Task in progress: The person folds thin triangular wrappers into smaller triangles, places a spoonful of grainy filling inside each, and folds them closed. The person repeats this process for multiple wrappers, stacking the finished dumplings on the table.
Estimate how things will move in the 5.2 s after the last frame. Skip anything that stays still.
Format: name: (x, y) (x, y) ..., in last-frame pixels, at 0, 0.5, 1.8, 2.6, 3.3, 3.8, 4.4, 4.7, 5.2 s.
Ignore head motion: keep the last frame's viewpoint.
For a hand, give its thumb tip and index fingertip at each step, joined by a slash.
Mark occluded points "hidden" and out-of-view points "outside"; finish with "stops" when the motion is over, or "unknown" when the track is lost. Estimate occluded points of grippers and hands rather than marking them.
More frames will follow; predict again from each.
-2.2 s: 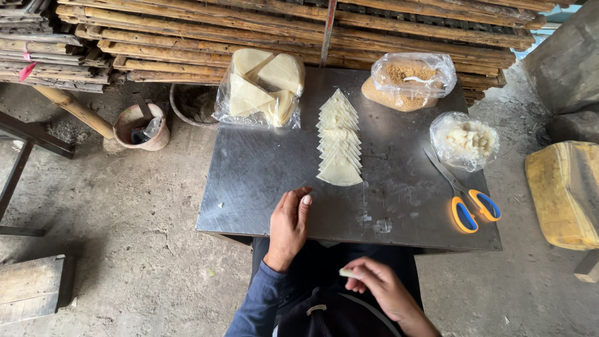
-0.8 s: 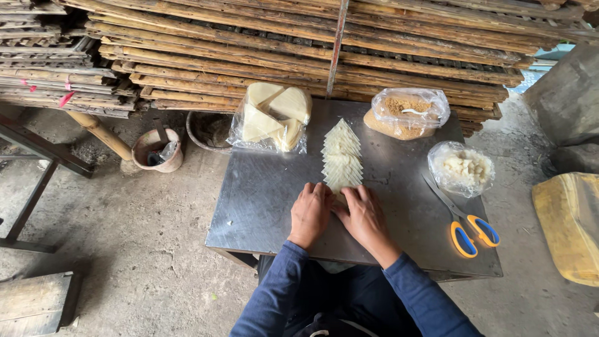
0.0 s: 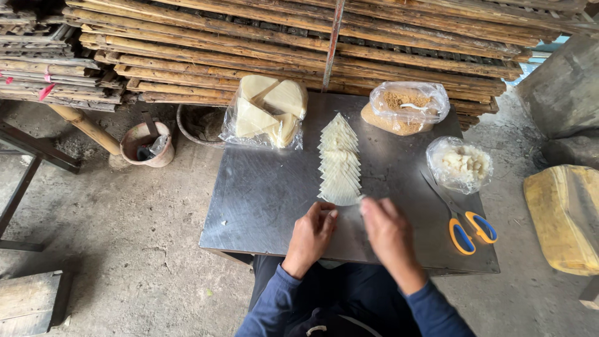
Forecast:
thin pale triangular wrapper: (347, 215) (353, 229) (351, 233) (348, 234) (349, 233) stops
white plastic spoon: (415, 107) (415, 107) (436, 100) (362, 229) (379, 214) (414, 103) (397, 105) stops
left hand: (333, 211)/(331, 207) (335, 225)/(330, 218) (333, 230)/(329, 228) (329, 231)/(326, 226) (330, 232)/(328, 226) (336, 231)/(334, 223) (344, 234)/(344, 222) (344, 234)/(348, 219) (347, 238)/(347, 230)
right hand: (365, 210)/(364, 203) (394, 193)/(398, 182) (457, 105)/(454, 105) (386, 236)/(384, 229) (400, 231)/(402, 224) (421, 120)/(426, 98) (367, 246)/(365, 236) (370, 244)/(366, 232) (358, 243)/(357, 231)

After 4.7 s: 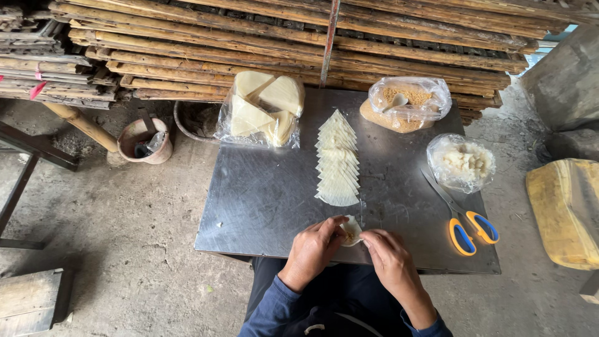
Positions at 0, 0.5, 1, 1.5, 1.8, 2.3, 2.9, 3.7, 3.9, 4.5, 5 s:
thin pale triangular wrapper: (350, 232) (349, 230) (349, 229) (349, 227) (348, 227) (349, 228) (347, 222) stops
left hand: (341, 235)/(345, 219) (344, 238)/(345, 230) (346, 246)/(347, 234) (347, 244)/(348, 232) (344, 240)/(346, 228) (342, 226)/(340, 221) (342, 230)/(343, 222) (344, 225)/(342, 222) (345, 224)/(343, 221) (344, 226)/(341, 218) (343, 221)/(341, 219)
right hand: (368, 243)/(363, 231) (355, 243)/(355, 231) (352, 251)/(351, 237) (352, 247)/(352, 234) (355, 239)/(353, 229) (356, 232)/(357, 227) (351, 234)/(350, 227) (351, 231)/(351, 225) stops

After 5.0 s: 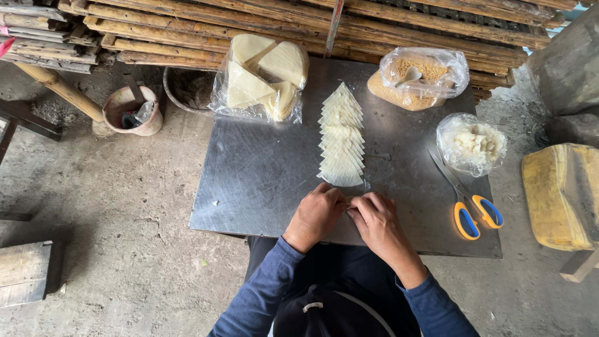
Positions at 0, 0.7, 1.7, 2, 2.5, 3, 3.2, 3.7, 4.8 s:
thin pale triangular wrapper: (346, 203) (346, 198) (345, 193) (343, 199) (345, 197) (343, 250) hidden hidden hidden
thin pale triangular wrapper: (340, 175) (340, 175) (340, 175) (340, 175) (340, 175) (340, 175) (340, 175) (338, 172) (345, 188)
left hand: (344, 204)/(341, 201) (342, 197)/(339, 194) (322, 180)/(322, 176) (318, 181)/(318, 175) (325, 182)/(318, 174) (325, 178)/(317, 174) (323, 175)/(315, 173) (323, 171)/(316, 170) (327, 188)/(324, 182)
right hand: (349, 212)/(350, 204) (352, 204)/(352, 196) (346, 213)/(351, 186) (342, 222)/(349, 194) (345, 206)/(349, 197) (348, 256)/(348, 252) (342, 262)/(343, 251) (336, 190)/(340, 173) (341, 202)/(341, 194)

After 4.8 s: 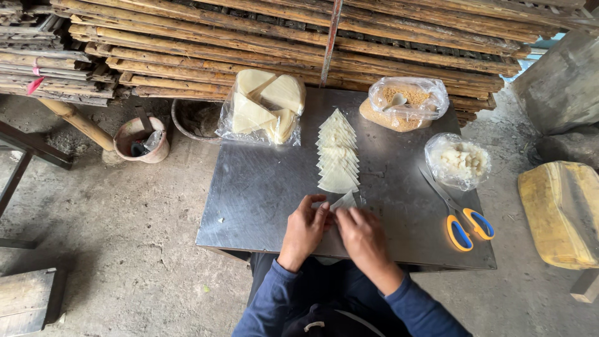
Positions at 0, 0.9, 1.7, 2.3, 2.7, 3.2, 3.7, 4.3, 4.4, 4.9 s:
thin pale triangular wrapper: (343, 203) (347, 220) stops
white plastic spoon: (396, 101) (396, 101) (428, 98) (430, 100) (416, 102) (365, 205) (352, 218) (373, 194) (402, 160) (416, 103)
left hand: (327, 203)/(325, 198) (332, 219)/(329, 214) (332, 218)/(325, 216) (331, 219)/(324, 214) (329, 219)/(322, 214) (327, 218)/(322, 214) (327, 217)/(322, 214) (326, 214)/(321, 211) stops
right hand: (341, 216)/(340, 209) (400, 131)/(409, 107) (440, 98)/(441, 99) (449, 102)/(447, 103) (439, 107)/(441, 108) (393, 203)/(388, 202) (374, 227)/(373, 219) (398, 208)/(400, 203) (426, 179)/(426, 171) (410, 144)/(408, 121)

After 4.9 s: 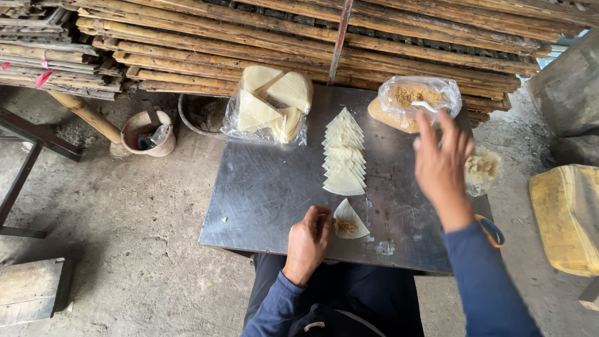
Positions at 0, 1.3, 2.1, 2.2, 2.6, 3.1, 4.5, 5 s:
thin pale triangular wrapper: (348, 222) (349, 222) (348, 220) (348, 219) (347, 217) (347, 215) (347, 210) (346, 209)
left hand: (331, 219)/(327, 213) (338, 228)/(337, 216) (341, 229)/(342, 221) (341, 229)/(343, 221) (342, 234)/(343, 224) (344, 231)/(344, 222) (341, 216)/(343, 210) (343, 215)/(341, 212)
right hand: (417, 147)/(415, 124) (364, 234)/(365, 230) (353, 235)/(357, 223) (352, 236)/(355, 225) (352, 241)/(350, 231) (352, 236)/(350, 225) (351, 222)/(350, 216) (350, 221)/(353, 213)

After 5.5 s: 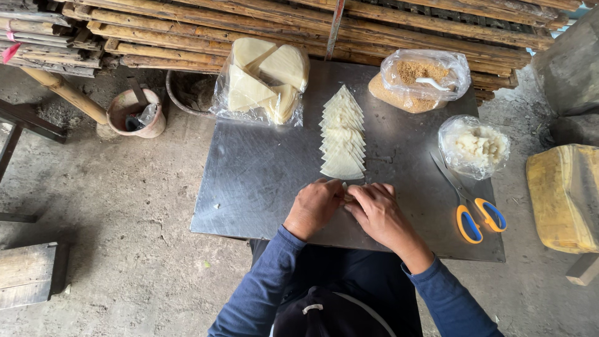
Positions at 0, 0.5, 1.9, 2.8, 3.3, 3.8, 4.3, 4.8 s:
thin pale triangular wrapper: (346, 194) (342, 192) (340, 190) (342, 193) (337, 193) (346, 187) (347, 189) (339, 278)
left hand: (344, 197)/(341, 193) (341, 198)/(338, 194) (335, 191)/(332, 188) (337, 197)/(337, 191) (329, 194)/(333, 177) (317, 190)/(320, 179) (320, 193)/(322, 183) (321, 197)/(322, 185)
right hand: (348, 206)/(349, 197) (346, 204)/(347, 195) (347, 198)/(346, 190) (349, 200)/(349, 193) (354, 208)/(347, 183) (354, 195)/(349, 180) (353, 195)/(350, 187) (348, 274)/(341, 271)

